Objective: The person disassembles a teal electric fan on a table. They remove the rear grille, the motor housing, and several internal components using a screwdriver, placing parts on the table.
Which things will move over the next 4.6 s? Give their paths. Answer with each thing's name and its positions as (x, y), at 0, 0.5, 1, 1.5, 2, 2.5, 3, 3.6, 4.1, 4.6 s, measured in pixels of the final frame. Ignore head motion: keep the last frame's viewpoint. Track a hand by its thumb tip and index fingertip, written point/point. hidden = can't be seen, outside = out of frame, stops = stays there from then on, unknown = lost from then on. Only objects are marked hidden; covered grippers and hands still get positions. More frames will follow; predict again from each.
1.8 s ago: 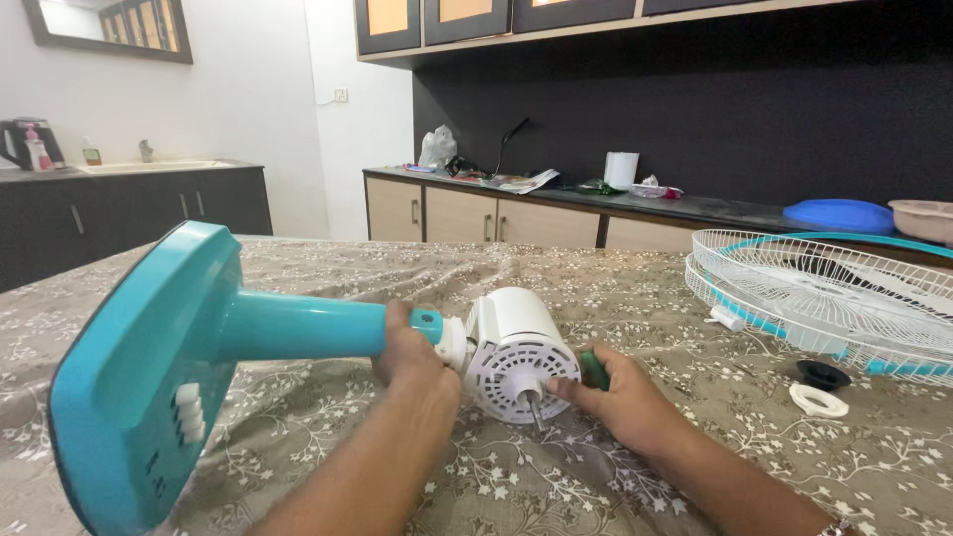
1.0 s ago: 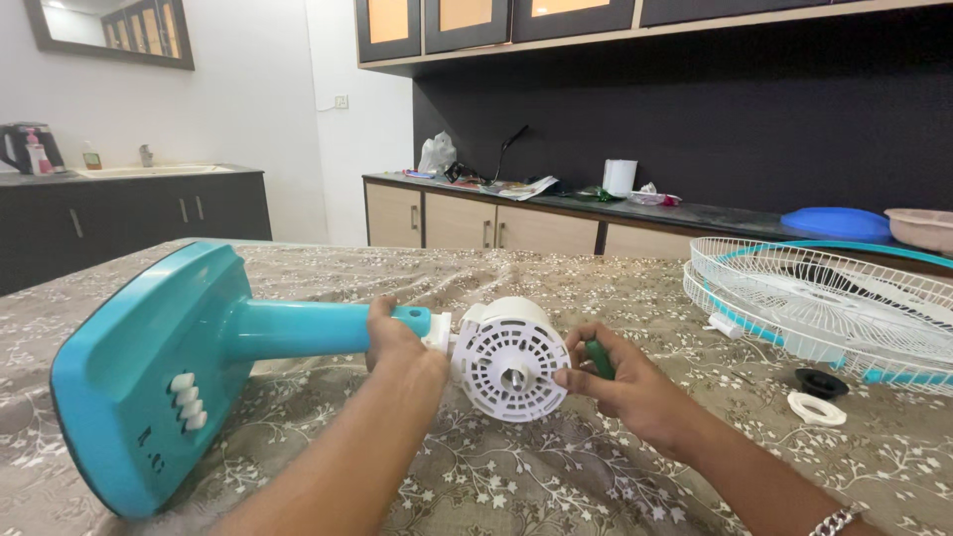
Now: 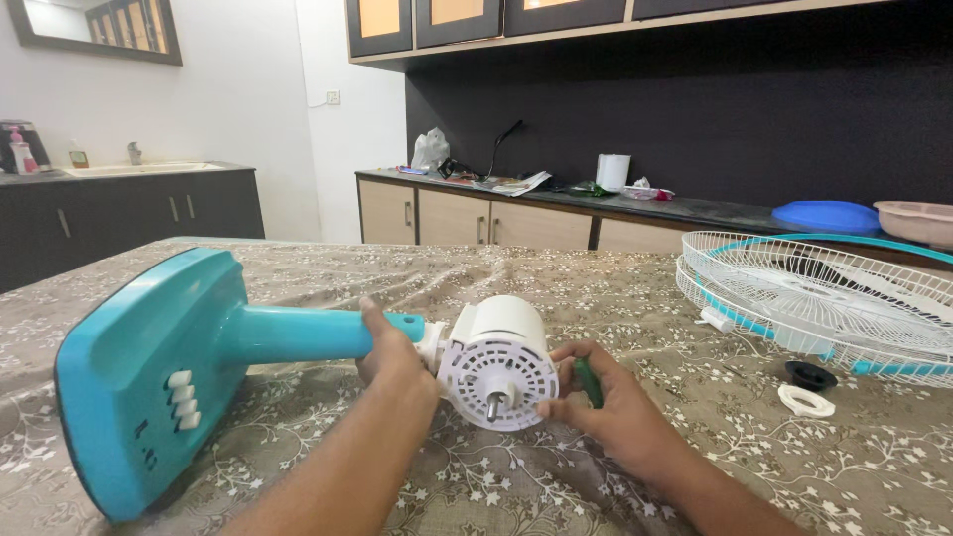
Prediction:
teal electric fan body with motor: (271, 335) (282, 322) (281, 327) (281, 327) (281, 327) (281, 327) (281, 327) (281, 327) (294, 319) (304, 308)
round white perforated motor cover: (500, 384) (501, 400) (489, 403) (491, 403) (489, 386) (494, 385) (506, 418) (537, 374) (646, 305) (641, 329)
white cylindrical motor housing: (503, 319) (507, 332) (508, 324) (508, 324) (508, 324) (508, 324) (508, 324) (508, 324) (526, 326) (522, 291)
green screwdriver: (591, 386) (586, 396) (572, 417) (572, 409) (589, 479) (584, 485) (594, 400) (651, 411) hidden hidden
left hand: (364, 300)/(389, 330) (404, 353)/(411, 372) (470, 403)/(441, 385) (468, 404)/(444, 400) (461, 384)/(437, 388) (457, 367)/(447, 381) (432, 363)/(442, 367) (380, 342)/(377, 368) (393, 302)/(416, 316) (403, 304)/(409, 310)
right hand: (539, 409)/(545, 367) (536, 416)/(553, 374) (532, 411)/(543, 387) (534, 398)/(531, 391) (537, 371)/(536, 395) (541, 352)/(520, 377) (540, 397)/(548, 407) (610, 365)/(593, 372) (658, 338)/(671, 328) (640, 346)/(651, 341)

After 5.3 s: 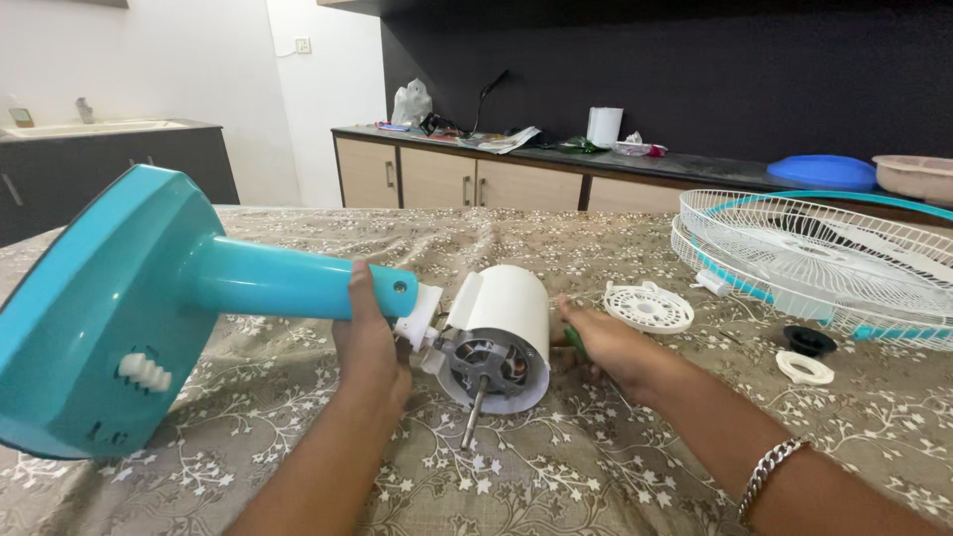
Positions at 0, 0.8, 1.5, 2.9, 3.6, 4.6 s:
teal electric fan body with motor: (249, 278) (248, 286) (254, 282) (232, 221) (229, 216) (229, 233)
white cylindrical motor housing: (503, 319) (505, 320) (513, 351) (466, 376) (472, 373) (449, 398)
green screwdriver: (581, 350) (670, 389) (679, 418) stops
left hand: (356, 263)/(373, 268) (390, 273)/(405, 285) (376, 270)/(404, 282) (326, 232)/(365, 251) (321, 230)/(357, 249) (316, 241)/(356, 251)
right hand: (561, 302)/(546, 331) (646, 408)/(628, 377) (560, 373)/(550, 223) (528, 416)/(447, 283) (527, 409)/(443, 295) (522, 425)/(419, 295)

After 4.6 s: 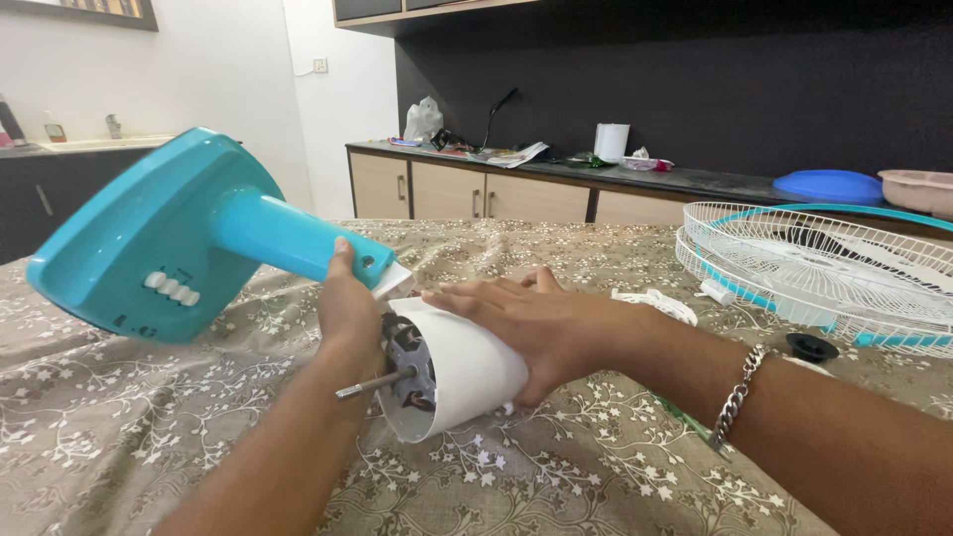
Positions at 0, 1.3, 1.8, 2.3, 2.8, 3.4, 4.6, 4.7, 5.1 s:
teal electric fan body with motor: (265, 229) (272, 213) (266, 213) (259, 217) (252, 219) (227, 238) (288, 297) stops
white cylindrical motor housing: (466, 365) (490, 348) (485, 287) (481, 300) (486, 305) (631, 288) (682, 230) (721, 184) (894, 195)
small white oscillation knob: (508, 408) (511, 407) (533, 336) (527, 353) (530, 339) (533, 320) (547, 331) stops
left hand: (339, 242)/(374, 254) (343, 227)/(375, 245) (328, 198)/(377, 216) (323, 208)/(359, 221) (315, 212)/(347, 220) (314, 232)/(354, 239) (393, 276)/(398, 313) (399, 282)/(399, 316) (394, 312)/(399, 325)
right hand: (529, 420)/(434, 294) (527, 420)/(480, 281) (582, 315)/(526, 275) (537, 305)/(533, 230) (516, 373)/(542, 252) (648, 340)/(681, 243) (689, 298)/(756, 191) (723, 260)/(810, 157) (866, 226)/(942, 169)

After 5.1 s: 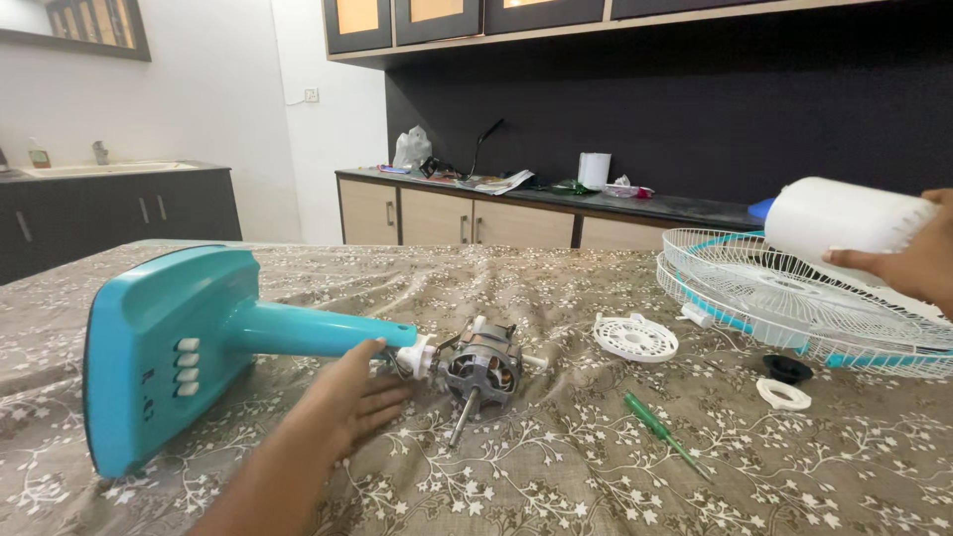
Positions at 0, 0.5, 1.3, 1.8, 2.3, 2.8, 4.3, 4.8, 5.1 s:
teal electric fan body with motor: (280, 331) (280, 331) (280, 331) (274, 333) (267, 332) (258, 313) (286, 344) (283, 346) (280, 339)
white cylindrical motor housing: (849, 228) (827, 265) (915, 305) stops
small white oscillation knob: (536, 362) (536, 362) (536, 362) (536, 362) (524, 363) (506, 341) (555, 397) (554, 408) (548, 402)
left hand: (379, 345)/(384, 358) (322, 121)/(331, 153) unknown
right hand: (826, 256)/(891, 203) (817, 265)/(894, 240) (583, 401)/(584, 393) (513, 448)/(517, 391) (519, 300)/(518, 321) (466, 269)/(446, 287) (548, 411)/(546, 399) (559, 427)/(564, 404) (552, 417)/(559, 399)

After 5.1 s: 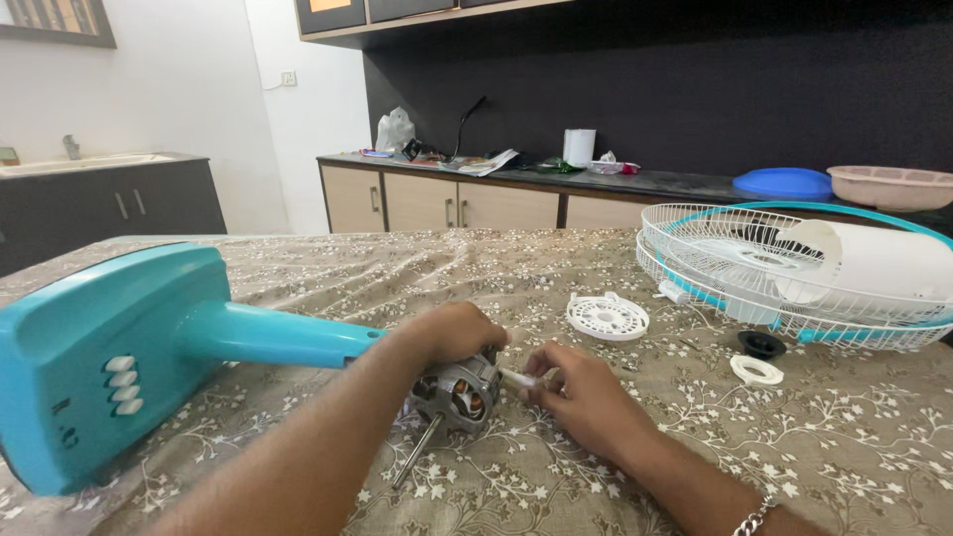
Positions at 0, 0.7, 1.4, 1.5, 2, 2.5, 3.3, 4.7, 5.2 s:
teal electric fan body with motor: (252, 335) (238, 343) stops
right hand: (524, 393)/(530, 376) (516, 378)/(527, 360) (517, 378)/(525, 351) (512, 382)/(521, 353) (512, 394)/(527, 347) (523, 384)/(528, 348) (526, 376)/(530, 346) (520, 388)/(532, 350) (519, 378)/(522, 349)

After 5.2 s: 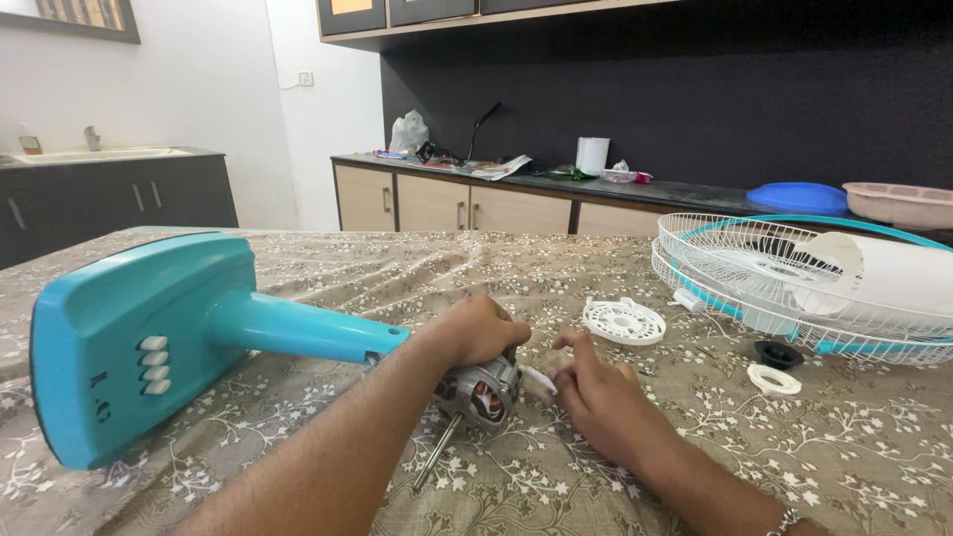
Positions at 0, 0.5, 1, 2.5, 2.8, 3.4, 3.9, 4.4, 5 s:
green screwdriver: hidden hidden hidden (642, 406) (640, 400) (596, 362) (501, 465) (471, 461) (561, 338)
small white oscillation knob: (541, 378) (543, 377) (543, 378) hidden hidden (695, 369) stops
left hand: (525, 332)/(508, 346) (524, 332)/(507, 345) (526, 332)/(509, 343) (308, 296)/(284, 316) (342, 308)/(337, 332) (361, 310)/(356, 311) (365, 312)/(368, 318) (374, 310)/(371, 315) (375, 316)/(397, 339)
right hand: (547, 372)/(550, 344) (534, 387)/(558, 340) (542, 389)/(554, 351) (609, 401)/(631, 385) (609, 381)/(613, 383) (572, 342)/(567, 364) (466, 474)/(453, 410) (436, 490)/(450, 427) (533, 336)/(537, 358)

